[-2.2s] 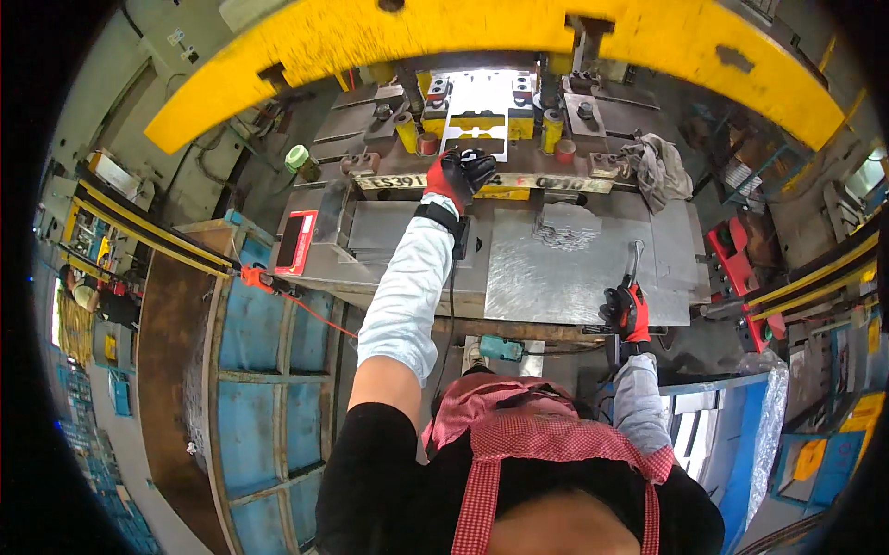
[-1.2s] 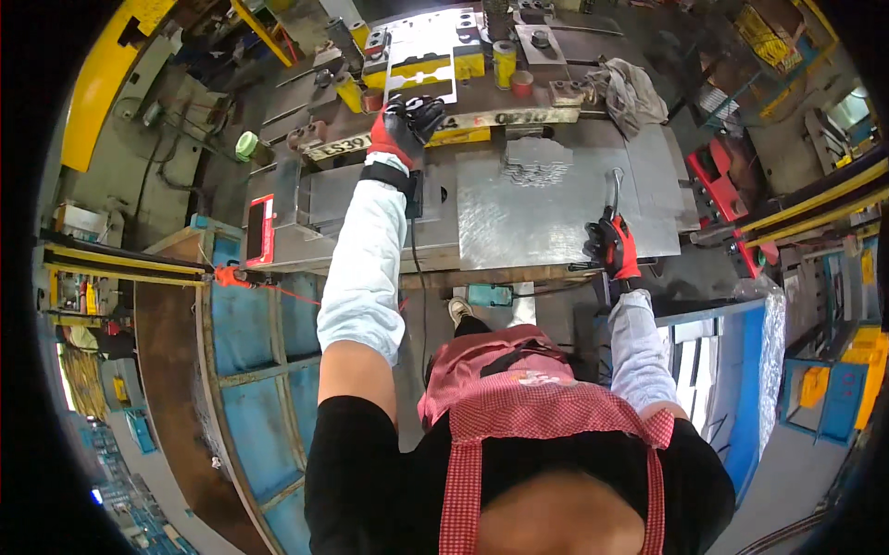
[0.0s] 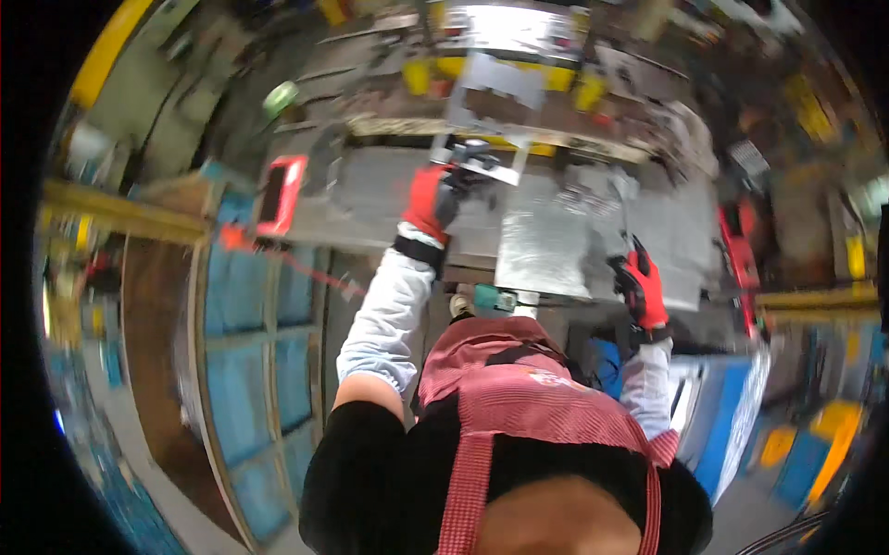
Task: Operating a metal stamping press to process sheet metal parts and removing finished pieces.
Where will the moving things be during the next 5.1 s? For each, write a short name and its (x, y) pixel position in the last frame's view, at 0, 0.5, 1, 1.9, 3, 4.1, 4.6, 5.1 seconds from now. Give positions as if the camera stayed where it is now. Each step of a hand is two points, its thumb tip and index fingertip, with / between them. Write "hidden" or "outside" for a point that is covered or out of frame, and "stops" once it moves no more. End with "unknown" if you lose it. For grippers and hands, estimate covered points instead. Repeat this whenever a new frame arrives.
magnetic pickup tool with red handle: (626, 239) (630, 230) (584, 218) (507, 215) (574, 154) (662, 257) stops
punched metal sheet frame: (490, 118) (302, 343) hidden hidden hidden hidden hidden hidden
rectangular metal sheet: (389, 180) (389, 180) (389, 180) (409, 197) (516, 60) (512, 66) (510, 63) (513, 77)
left hand: (459, 179)/(470, 177) (290, 414)/(289, 400) (296, 271)/(313, 256) (409, 230)/(428, 236) (486, 94)/(513, 100) (484, 93)/(501, 91) stops
right hand: (627, 263)/(628, 242) (627, 242)/(621, 240) (585, 253)/(584, 233) (526, 253)/(527, 217) (585, 196)/(575, 186) (648, 262)/(648, 264) stops

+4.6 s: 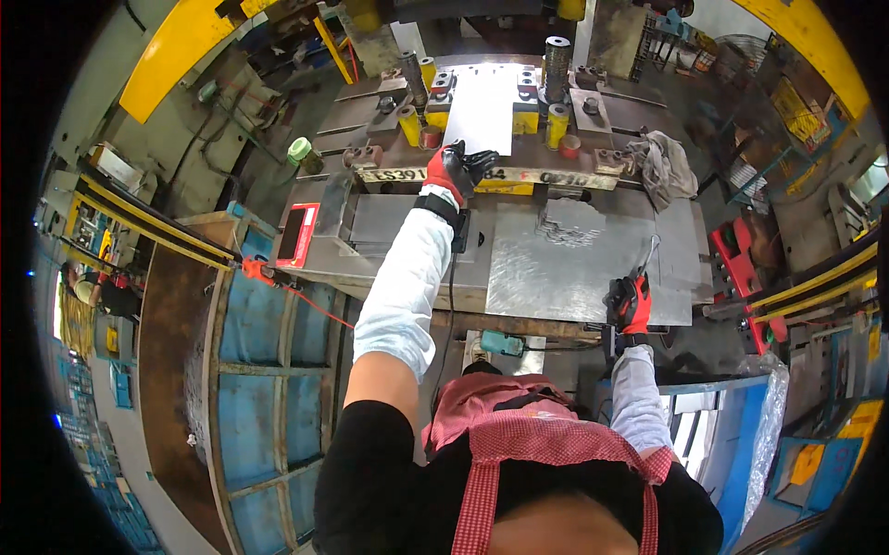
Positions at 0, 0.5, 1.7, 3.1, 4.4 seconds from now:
magnetic pickup tool with red handle: (642, 273) (643, 277) (573, 158) (632, 273) (627, 278)
rectangular metal sheet: (481, 114) (485, 126) (483, 114) (481, 96) (483, 96)
left hand: (458, 141)/(475, 142) (459, 142)/(473, 140) (462, 143)/(485, 147) (455, 123)/(479, 126) (433, 291)/(428, 267)
right hand: (629, 279)/(631, 281) (628, 281)/(630, 278) (570, 191)/(568, 174) (622, 289)/(618, 290) (618, 289)/(621, 287)

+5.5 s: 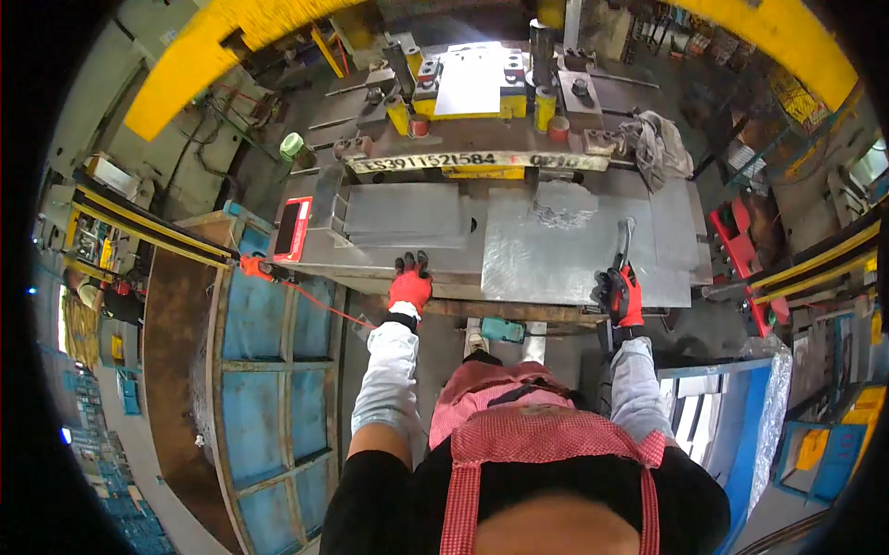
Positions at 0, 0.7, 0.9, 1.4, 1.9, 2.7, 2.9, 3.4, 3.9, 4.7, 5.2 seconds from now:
magnetic pickup tool with red handle: (624, 259) (539, 127) (502, 85) (600, 231) (617, 220) (515, 118) (498, 94) (591, 184) (626, 256) stops
rectangular metal sheet: (469, 82) (469, 82) (469, 82) (470, 83) (433, 127) (473, 117) (463, 93) stops
small stamped metal part: hidden hidden (473, 58) (570, 174) hidden hidden hidden hidden hidden hidden hidden
left hand: (430, 279)/(422, 256) (430, 279)/(423, 262) (452, 231)/(449, 226) (465, 120)/(481, 117) (369, 158)/(368, 143) (415, 169)/(449, 177) (441, 143)/(472, 141) (446, 139)/(474, 135) (439, 136)/(468, 132) (438, 134)/(467, 130) (441, 129)/(464, 127)
right hand: (616, 271)/(616, 272) (542, 163)/(543, 139) (502, 90)/(498, 92) (595, 258)/(599, 233) (606, 265)/(622, 223) (529, 146)/(523, 134) (505, 111)/(502, 109) (581, 205)/(595, 181) (622, 261)/(618, 266) stops

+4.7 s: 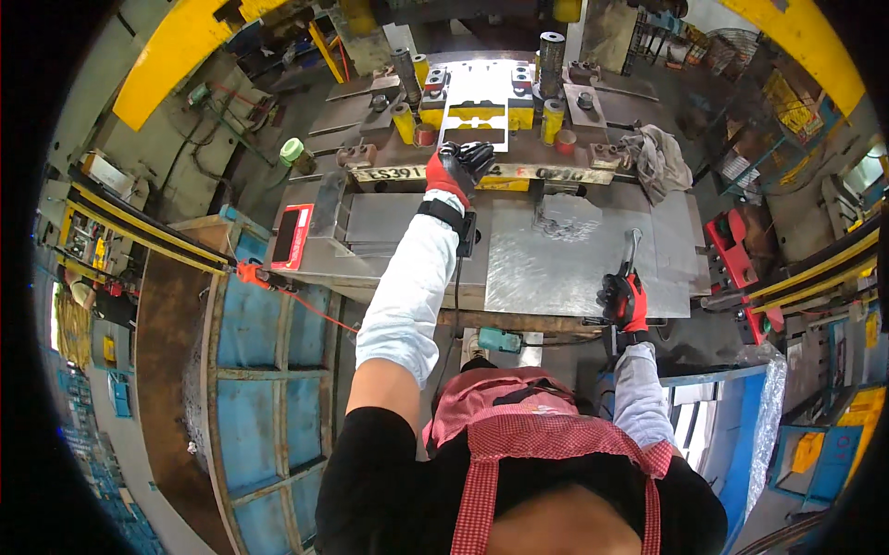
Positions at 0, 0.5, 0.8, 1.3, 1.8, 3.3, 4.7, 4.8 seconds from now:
magnetic pickup tool with red handle: (629, 268) (630, 267) (627, 268) (630, 266) (508, 89) (526, 238) (547, 199) (546, 192)
rectangular metal sheet: (386, 221) (386, 221) (386, 221) (386, 221) (386, 221) (386, 221) (471, 107) (474, 103)
left hand: (448, 143)/(476, 140) (451, 139)/(473, 137) (443, 142)/(464, 140) (452, 138)/(479, 142) (456, 141)/(469, 132) (282, 313)/(294, 307) (450, 122)/(458, 126) (458, 114)/(464, 120)
right hand: (622, 275)/(621, 278) (623, 276)/(622, 278) (621, 275)/(619, 277) (621, 277)/(615, 275) (510, 94)/(510, 98) (534, 263)/(530, 251) (553, 245)/(546, 217) (552, 234)/(543, 213)

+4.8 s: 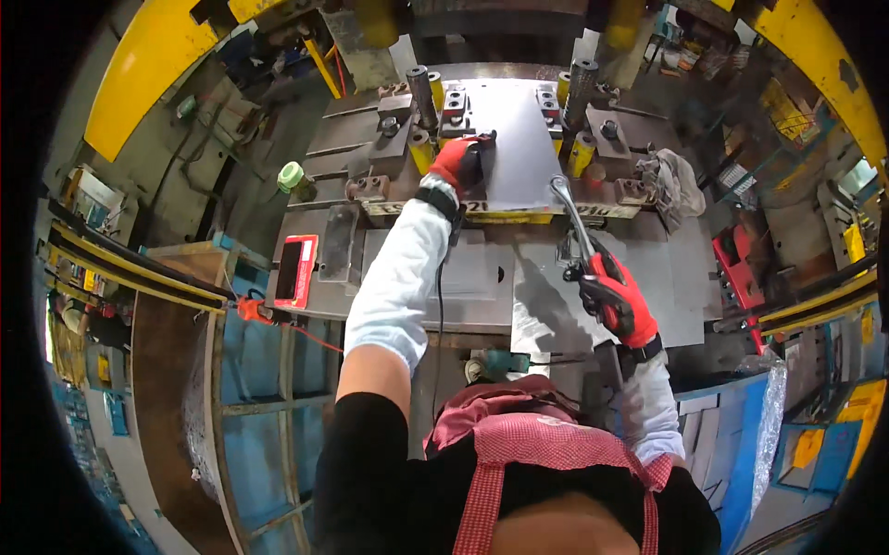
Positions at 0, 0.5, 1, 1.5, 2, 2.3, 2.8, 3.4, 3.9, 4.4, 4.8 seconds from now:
magnetic pickup tool with red handle: (585, 241) (570, 230) (564, 220) (636, 270) (644, 297) (642, 296) (643, 297) (643, 298) (643, 297) (542, 123) (630, 247)
rectangular metal sheet: (513, 143) (510, 144) (507, 142) (507, 144) (502, 143) (501, 143) (507, 141) (509, 139) (490, 141) (509, 140) (506, 148)
small stamped metal part: hidden hidden hidden hidden hidden hidden hidden hidden hidden (510, 93) (599, 183)
left hand: (480, 144)/(485, 151) (485, 153)/(486, 160) (476, 181)/(498, 181) (474, 172)/(491, 170) (469, 170)/(482, 164) (467, 172)/(482, 164) (472, 170)/(486, 167) (469, 171)/(482, 165) (467, 168)/(480, 163) (481, 174)/(500, 173) (472, 181)/(498, 190)
right hand: (591, 287)/(581, 263) (579, 264)/(570, 253) (576, 259)/(569, 251) (634, 287)/(630, 282) (637, 308)/(638, 308) (637, 306)/(636, 306) (640, 305)/(634, 310) (638, 307)/(637, 309) (641, 305)/(640, 304) (543, 135)/(539, 140) (623, 273)/(620, 246)

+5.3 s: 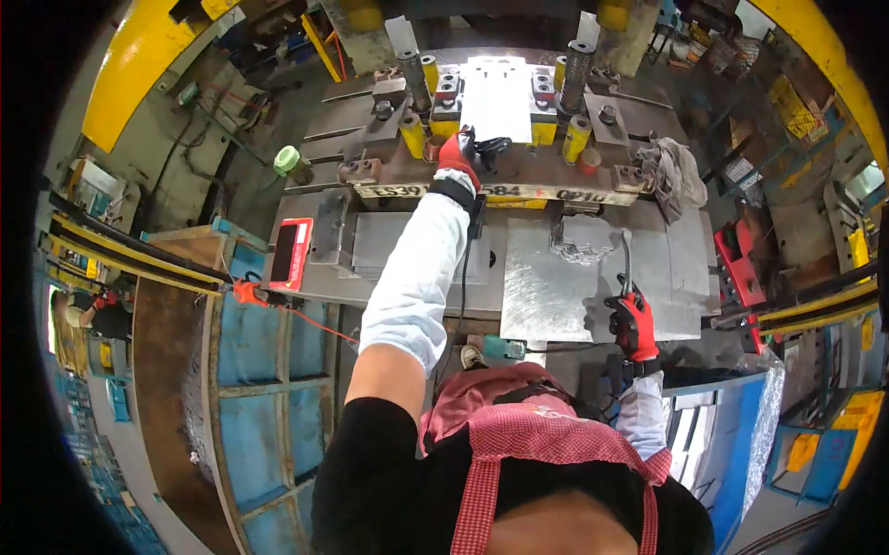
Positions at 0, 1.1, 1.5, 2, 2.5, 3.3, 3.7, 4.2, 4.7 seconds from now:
magnetic pickup tool with red handle: (628, 277) (639, 292) (639, 291) (641, 292) (641, 291) (551, 106) (632, 285) (623, 275) (561, 246)
rectangular metal sheet: (496, 101) (502, 102) (502, 102) (502, 102) (502, 102) (502, 102) (506, 103) (466, 212) (510, 240)
small stamped metal part: hidden hidden hidden hidden hidden (503, 76) (609, 224) hidden hidden
left hand: (473, 124)/(494, 127) (450, 311)/(441, 288) (448, 308)/(441, 287) (447, 307)/(441, 285) (447, 307)/(441, 288) (472, 234)/(475, 231) (497, 128)/(512, 128) (404, 200)/(411, 188) (417, 165)/(449, 161)
right hand: (624, 300)/(625, 282) (631, 302)/(632, 298) (631, 300)/(631, 300) (632, 300)/(632, 305) (632, 303)/(632, 301) (554, 128)/(543, 127) (627, 306)/(626, 282) (616, 313)/(625, 271) (580, 281)/(572, 245)

